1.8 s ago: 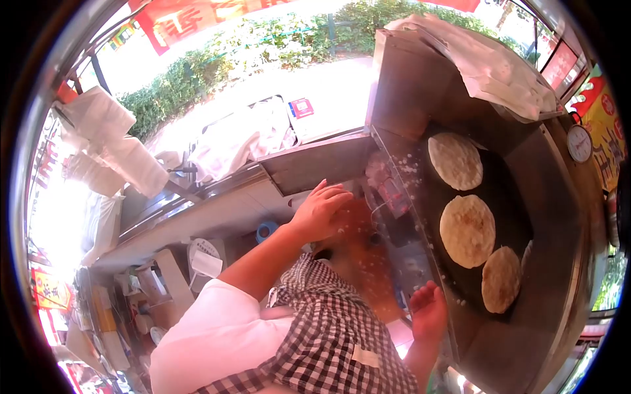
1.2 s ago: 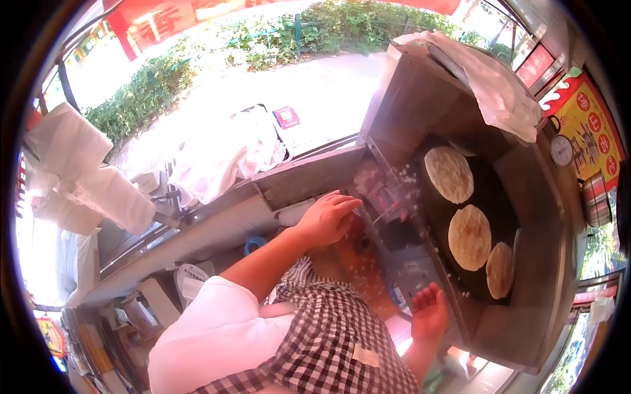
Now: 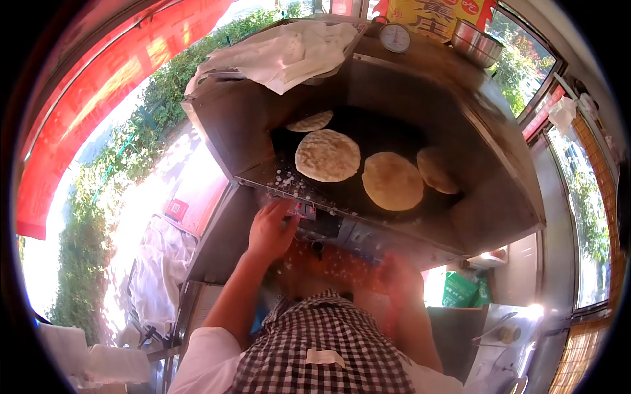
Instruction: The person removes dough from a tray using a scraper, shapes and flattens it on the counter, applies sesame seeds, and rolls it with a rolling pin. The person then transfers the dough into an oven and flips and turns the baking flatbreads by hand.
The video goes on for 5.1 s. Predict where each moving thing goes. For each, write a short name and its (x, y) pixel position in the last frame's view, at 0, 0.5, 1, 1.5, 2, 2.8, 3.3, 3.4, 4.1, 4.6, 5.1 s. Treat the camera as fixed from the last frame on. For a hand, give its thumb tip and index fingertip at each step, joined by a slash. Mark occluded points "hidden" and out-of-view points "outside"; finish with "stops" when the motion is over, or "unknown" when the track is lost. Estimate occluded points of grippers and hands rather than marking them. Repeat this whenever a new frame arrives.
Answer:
round flatbread: (327, 156) (339, 156) (353, 166) (365, 168) (385, 170) (400, 172) (400, 155) stops
round flatbread: (310, 121) (310, 121) (310, 121) (310, 121) (310, 121) (310, 121) (319, 138) (317, 139) (328, 145) (332, 149) (338, 157)
left hand: (295, 219)/(291, 201) (347, 167)/(331, 151) (335, 180)/(340, 161) (332, 181)/(333, 164) (339, 199)/(335, 182) (352, 195)/(348, 180) (334, 159)/(326, 145) (331, 153)/(321, 140) (325, 162)/(332, 143) (335, 167)/(333, 149) (328, 172)/(337, 158)
right hand: (400, 258)/(389, 256) (426, 260)/(416, 260) (429, 255)/(421, 255) (431, 250)/(421, 249) (440, 250)/(431, 249) (445, 252)/(436, 251) (438, 248)/(429, 249) (436, 248)/(427, 249) (429, 253)/(421, 253) (428, 246)/(420, 245) (432, 252)/(424, 251)

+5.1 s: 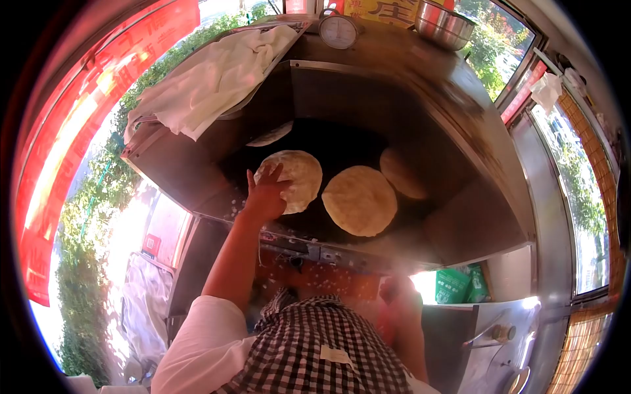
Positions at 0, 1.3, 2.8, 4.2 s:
round flatbread: (289, 181) (319, 200) (333, 198) (367, 216)
left hand: (278, 201)/(287, 183) (299, 211)/(301, 208) (326, 217)/(328, 194) (289, 269)/(283, 266)

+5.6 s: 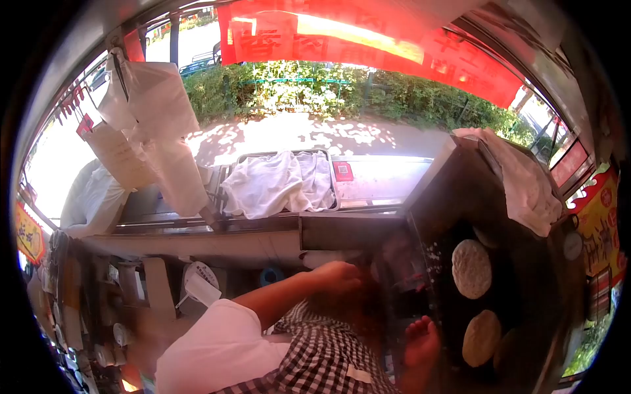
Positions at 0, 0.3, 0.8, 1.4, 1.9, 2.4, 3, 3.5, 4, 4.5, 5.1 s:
round flatbread: (471, 268) (471, 268) (471, 268) (471, 268) (471, 268) (471, 268) (465, 303) (464, 311) (484, 304) (469, 333) (485, 349)
left hand: (358, 285)/(357, 276) (307, 311)/(301, 309) (253, 341)/(249, 341) (235, 321)/(231, 320) (234, 320)/(232, 324) (265, 315)/(262, 319) (274, 334)/(273, 339) (263, 311)/(264, 315) (272, 306)/(271, 309) (281, 307)/(279, 309) (281, 308)/(277, 310)
right hand: (435, 324)/(425, 318) (430, 336)/(420, 332) (417, 348)/(408, 345) (371, 365)/(363, 359) (392, 367)/(385, 359) (485, 341)/(480, 335) (491, 283)/(493, 283) (486, 292)/(488, 290) (515, 300)/(514, 301) (479, 357)/(479, 360) (463, 345)/(466, 342)

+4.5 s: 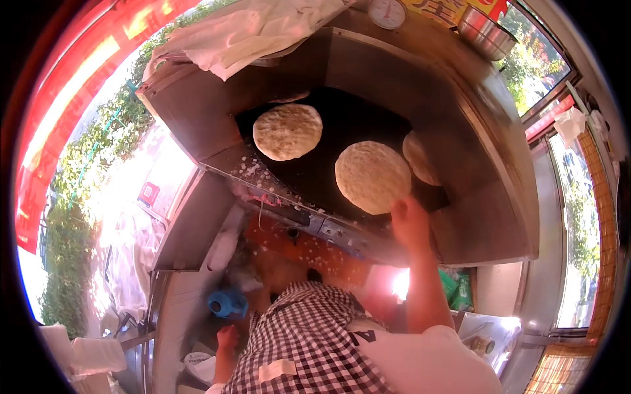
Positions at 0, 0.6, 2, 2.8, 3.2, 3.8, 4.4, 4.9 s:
round flatbread: (373, 176) (416, 163) stops
round flatbread: (287, 131) (287, 131) (287, 131) (287, 131) (287, 131) (340, 165) (379, 178) (396, 178)
left hand: (233, 324)/(235, 327) (233, 326)/(236, 329) (243, 347)/(244, 348) (227, 315)/(227, 314) (280, 221)/(274, 204) (362, 191)/(367, 172) (352, 196)/(351, 175) (359, 211)/(360, 190)
right hand: (392, 203)/(398, 203) (348, 222)/(350, 214) (276, 253)/(277, 247) (312, 261)/(314, 252) (331, 261)/(333, 253) (366, 256)/(368, 253) (360, 251)/(361, 244) (365, 253)/(366, 247)

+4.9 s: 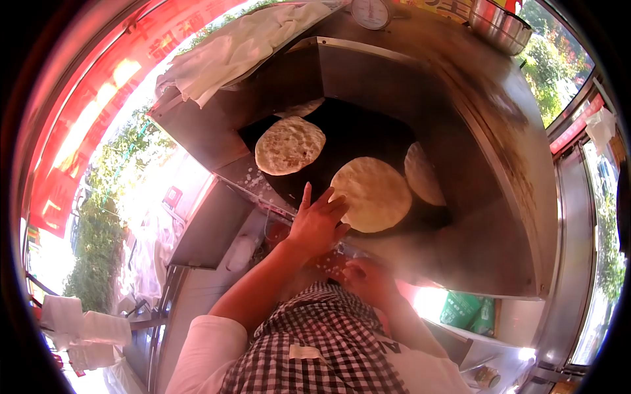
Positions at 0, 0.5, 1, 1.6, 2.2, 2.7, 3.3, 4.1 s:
round flatbread: (370, 194) (414, 185) stops
round flatbread: (290, 146) (290, 146) (295, 152) (301, 169) (318, 180) (329, 185) (329, 185) (359, 192)
left hand: (344, 227)/(346, 205) (283, 206)/(278, 191) (296, 166)/(285, 151) (309, 177)/(314, 160) (323, 186)/(333, 166) (296, 166)/(300, 150) (268, 207)/(269, 199) (346, 219)/(346, 219)
right hand: (346, 271)/(350, 265) (338, 271)/(343, 263) (330, 266)/(333, 259) (328, 263)/(334, 257) (323, 266)/(330, 259) (334, 269)/(339, 261) (324, 270)/(329, 261) (351, 280)/(355, 276)

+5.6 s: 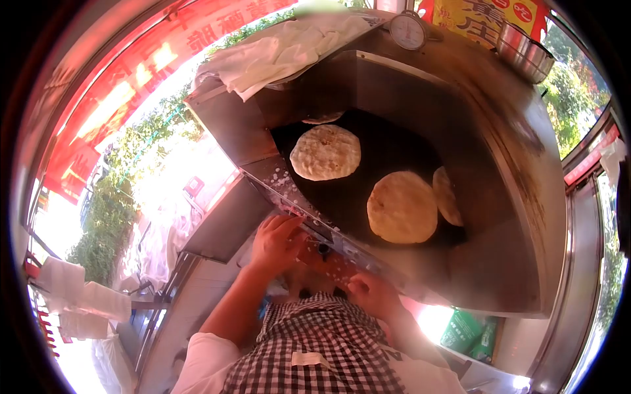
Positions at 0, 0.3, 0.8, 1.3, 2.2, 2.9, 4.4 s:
round flatbread: (325, 153) (325, 153) (325, 153) (325, 153) (360, 186) (371, 190) (368, 212)
left hand: (302, 235)/(302, 218) (265, 260)/(262, 245) (223, 287)/(218, 277) (273, 240)/(270, 225) (355, 177)/(356, 160) (339, 182)/(343, 162) (234, 272)/(230, 261)
right hand: (350, 286)/(355, 281) (328, 282)/(333, 276) (288, 260)/(294, 251) (355, 183)/(363, 171) (333, 233)/(337, 219) (347, 257)/(351, 245) (303, 288)/(307, 280)

